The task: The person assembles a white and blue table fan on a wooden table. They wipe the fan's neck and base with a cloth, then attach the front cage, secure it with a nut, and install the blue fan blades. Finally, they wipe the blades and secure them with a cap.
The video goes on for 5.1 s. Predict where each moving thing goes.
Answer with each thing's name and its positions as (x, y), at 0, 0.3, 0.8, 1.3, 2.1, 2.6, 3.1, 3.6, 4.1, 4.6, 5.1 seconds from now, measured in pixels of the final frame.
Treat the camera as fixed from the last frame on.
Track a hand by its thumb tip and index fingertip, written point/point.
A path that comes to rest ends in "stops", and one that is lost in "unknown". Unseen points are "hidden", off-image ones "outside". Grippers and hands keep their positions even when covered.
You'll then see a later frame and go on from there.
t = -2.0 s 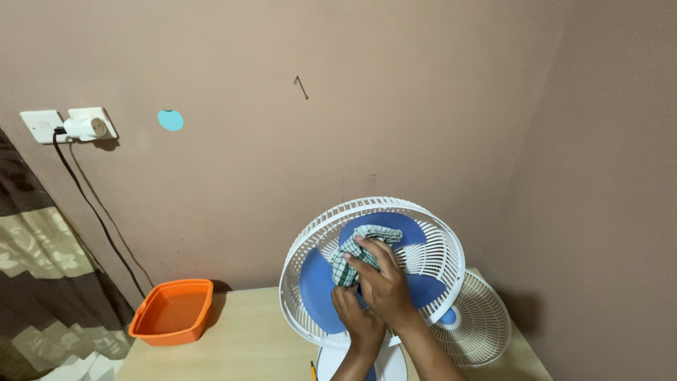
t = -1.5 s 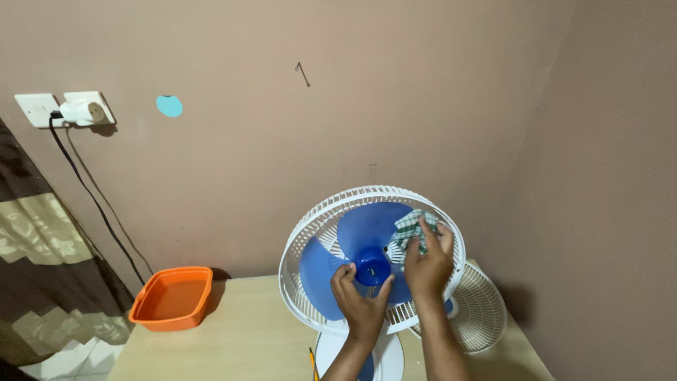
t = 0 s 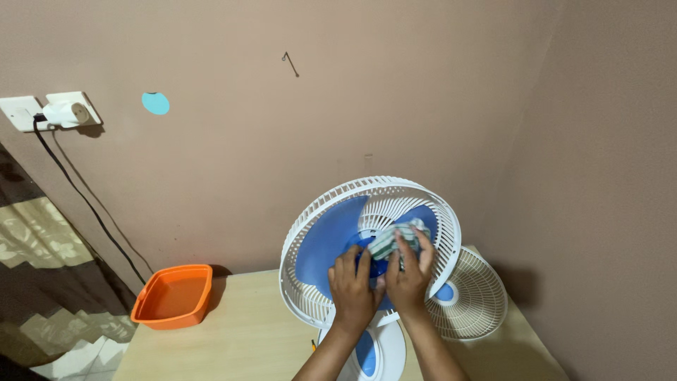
green and white checked cloth: (396, 238) (422, 220) (397, 230) (409, 245) (421, 248) (486, 304) (460, 338) outside outside outside outside
left hand: (382, 278)/(368, 248) (382, 278)/(364, 249) (386, 279)/(360, 254) (385, 276)/(360, 251) (386, 275)/(362, 252) (389, 277)/(354, 254) (377, 292)/(350, 266) (367, 308)/(350, 276) (362, 319)/(347, 280) (335, 339)/(325, 314) (295, 360)/(294, 371)
right hand: (395, 250)/(396, 234) (422, 234)/(427, 213) (390, 245)/(387, 233) (405, 258)/(414, 250) (423, 255)/(432, 250) (496, 310)/(510, 311) (476, 336)/(473, 327) (437, 369)/(438, 362) (421, 362)/(427, 356) (400, 346)/(408, 334) (376, 351)/(374, 341)

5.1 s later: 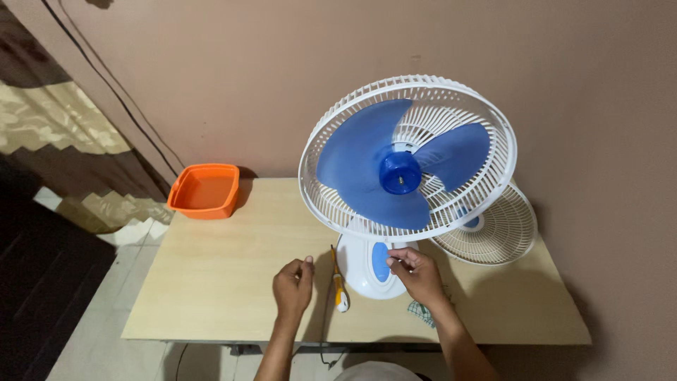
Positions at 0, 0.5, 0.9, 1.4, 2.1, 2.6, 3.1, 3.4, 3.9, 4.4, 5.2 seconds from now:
small white blade cap: (288, 305) (291, 305) (338, 267) (402, 223) (409, 207) (399, 190) (394, 186) (396, 188) stops
left hand: (311, 262)/(310, 271) (295, 312)/(286, 298) (346, 277)/(327, 259) (393, 244)/(398, 221) (384, 216)/(377, 196) (379, 202)/(377, 180) (381, 202)/(386, 184) (387, 202)/(392, 183) (377, 205)/(373, 187) (389, 204)/(385, 169) (391, 206)/(386, 180)
right hand: (388, 262)/(388, 254) (373, 273)/(372, 268) (375, 270)/(376, 257) (392, 239)/(407, 214) (404, 220)/(416, 201) (392, 203)/(407, 186) (391, 203)/(405, 183) (394, 205)/(408, 187) (389, 202)/(406, 187) (388, 203)/(406, 187) (385, 198)/(404, 200)

